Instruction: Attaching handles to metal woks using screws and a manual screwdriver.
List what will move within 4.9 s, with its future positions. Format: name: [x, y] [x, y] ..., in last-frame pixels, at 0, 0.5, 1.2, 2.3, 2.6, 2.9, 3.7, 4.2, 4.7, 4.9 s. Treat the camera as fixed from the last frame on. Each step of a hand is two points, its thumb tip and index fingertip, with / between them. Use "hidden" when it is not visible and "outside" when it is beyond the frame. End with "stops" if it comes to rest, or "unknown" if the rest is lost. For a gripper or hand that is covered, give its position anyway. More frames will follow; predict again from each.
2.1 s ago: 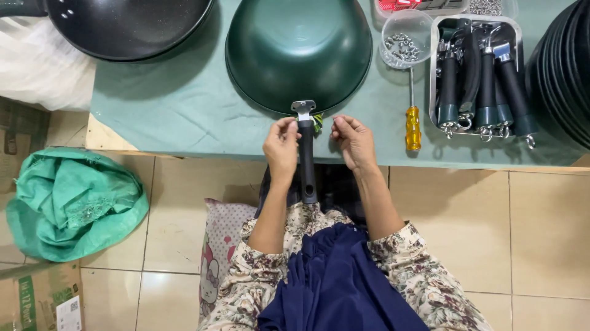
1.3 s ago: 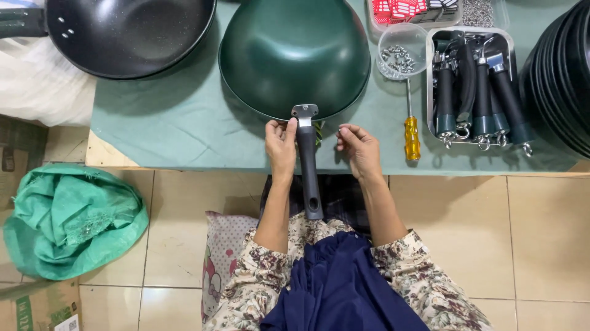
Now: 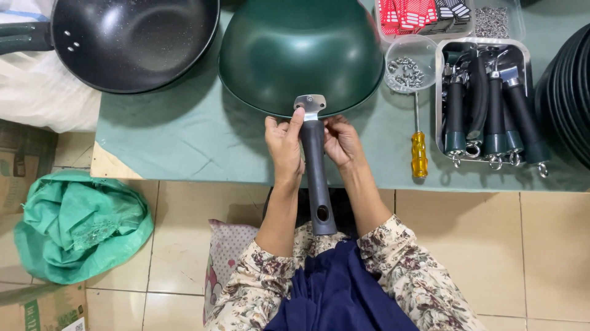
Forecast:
green wok with black handle: [301, 53] [302, 53] [303, 57] [307, 69] [304, 71] [304, 74] [302, 79] stops
left hand: [301, 107]/[287, 106] [301, 106]/[288, 105] [300, 109]/[286, 103] [310, 132]/[310, 129] [311, 133]/[309, 128] [313, 136]/[312, 135] [313, 138]/[312, 142] stops
right hand: [326, 121]/[329, 114] [318, 112]/[324, 102] [322, 117]/[320, 99] [338, 148]/[333, 120] [338, 150]/[333, 122] [341, 154]/[335, 130] [352, 149]/[347, 137] [338, 145]/[338, 138] [331, 140]/[328, 133] [326, 139]/[324, 132]

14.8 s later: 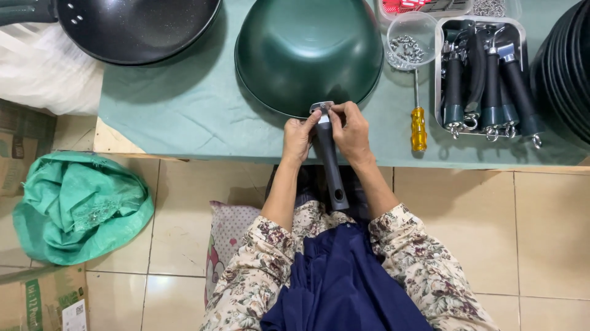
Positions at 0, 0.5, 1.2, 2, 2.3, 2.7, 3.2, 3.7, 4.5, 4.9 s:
small silver screw: hidden hidden hidden hidden hidden hidden hidden hidden [429, 45] [355, 107]
left hand: [322, 112]/[320, 111] [309, 126]/[294, 125] [337, 95]/[344, 88] [396, 36]/[392, 38] [393, 36]/[389, 37] [391, 34]/[388, 36] [393, 34]/[391, 32] [396, 35]/[395, 36] [421, 32]/[418, 30] [356, 102]/[355, 99]
right hand: [331, 110]/[333, 109] [325, 118]/[327, 116] [375, 96]/[374, 92] [418, 54]/[409, 51] [402, 56]/[401, 54] [409, 52]/[410, 55] [411, 50]/[415, 51] [423, 38]/[424, 37] [434, 46]/[427, 40] [356, 108]/[347, 105]

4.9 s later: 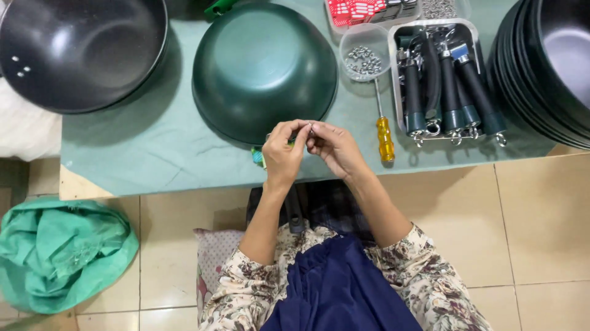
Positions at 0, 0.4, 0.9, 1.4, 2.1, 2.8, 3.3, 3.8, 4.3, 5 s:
small silver screw: [311, 128] [291, 152] [302, 155] [303, 152] hidden hidden hidden hidden hidden hidden
left hand: [308, 126]/[306, 123] [266, 158]/[267, 154] [260, 145]/[263, 145] [262, 137]/[252, 131] [261, 134]/[255, 134] [264, 134]/[259, 135] [264, 138]/[265, 142] [270, 142]/[272, 143] stops
right hand: [314, 128]/[305, 124] [294, 152]/[289, 148] [303, 157]/[300, 148] [305, 153]/[301, 145] [275, 132]/[272, 124] [275, 129]/[274, 117] [282, 137]/[282, 120] [311, 149]/[310, 142] [308, 149]/[300, 138] [266, 147]/[257, 143]

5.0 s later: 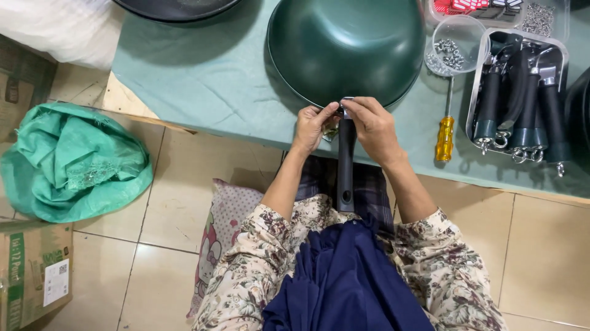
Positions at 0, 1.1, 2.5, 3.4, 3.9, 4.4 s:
right hand: [347, 108]/[342, 101] [342, 101]/[351, 107] [333, 107]/[341, 100] [335, 108]/[346, 103] [350, 106]/[343, 105] [363, 105]/[350, 108]

